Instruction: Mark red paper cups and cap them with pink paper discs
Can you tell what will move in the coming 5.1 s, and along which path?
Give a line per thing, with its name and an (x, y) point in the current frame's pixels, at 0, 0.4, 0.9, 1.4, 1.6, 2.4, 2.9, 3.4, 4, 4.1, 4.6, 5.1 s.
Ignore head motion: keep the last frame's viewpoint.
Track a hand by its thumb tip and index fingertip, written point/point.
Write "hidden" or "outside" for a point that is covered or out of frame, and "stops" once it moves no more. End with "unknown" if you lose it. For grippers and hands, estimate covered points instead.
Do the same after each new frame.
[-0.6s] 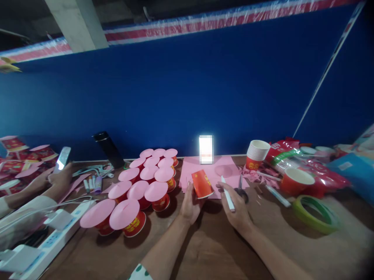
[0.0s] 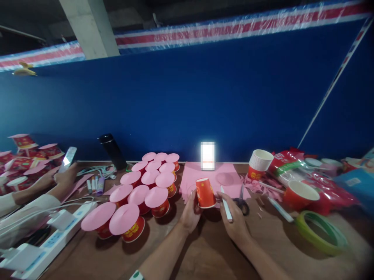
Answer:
red paper cup: (205, 193) (211, 197) (212, 202) (212, 203) (212, 203) (210, 201) (209, 200) (208, 200) (208, 198) stops
left hand: (196, 190)/(205, 188) (202, 196)/(205, 187) (211, 203)/(209, 190) (212, 207)/(210, 191) (213, 207)/(211, 192) (208, 201)/(209, 192) (205, 197)/(210, 192) (203, 198)/(207, 193) (205, 199)/(207, 190) (206, 200)/(208, 190) (213, 207)/(206, 191) (211, 204)/(206, 191)

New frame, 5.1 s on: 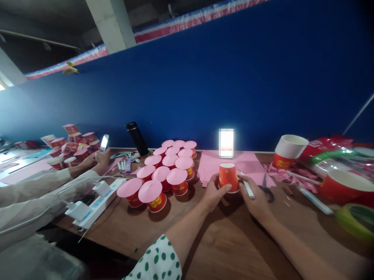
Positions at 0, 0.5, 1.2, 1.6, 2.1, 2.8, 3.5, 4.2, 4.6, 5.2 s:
white marker pen: (247, 187) (247, 188) (247, 187) (248, 188) (251, 186) (254, 192) (249, 198) stops
left hand: (231, 185)/(225, 174) (231, 185)/(225, 174) (231, 184)/(226, 174) (231, 184)/(226, 175) (226, 180)/(223, 173) (213, 170)/(223, 171) (218, 171)/(224, 173) stops
right hand: (241, 183)/(237, 177) (241, 183)/(237, 177) (241, 183)/(238, 177) (241, 183)/(237, 178) (245, 183)/(243, 174) (247, 189)/(244, 184) (243, 195)/(238, 192) stops

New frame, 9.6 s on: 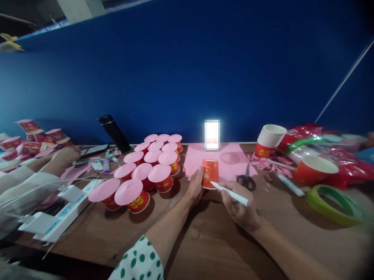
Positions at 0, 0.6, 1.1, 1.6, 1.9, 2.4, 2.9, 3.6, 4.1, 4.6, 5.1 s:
white marker pen: (230, 193) (230, 193) (231, 192) (235, 189) (238, 186) (241, 184) stops
right hand: (225, 191)/(219, 188) (225, 190)/(219, 188) (225, 188)/(221, 188) (228, 185)/(223, 185) (232, 182)/(226, 182) (235, 180)/(231, 180) stops

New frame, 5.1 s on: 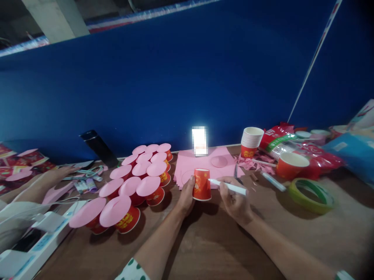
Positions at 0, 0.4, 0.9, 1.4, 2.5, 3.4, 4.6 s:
white marker pen: (228, 186) (229, 186) (219, 203) (217, 200) (218, 198) stops
left hand: (193, 176)/(203, 180) (193, 176)/(203, 179) (190, 173)/(199, 174) (190, 173)/(199, 175) (192, 174)/(200, 175) (189, 173)/(198, 173) (189, 173)/(197, 173)
right hand: (222, 183)/(218, 183) (223, 183)/(219, 183) (213, 201)/(205, 194) (212, 199)/(204, 191) (212, 197)/(206, 190) stops

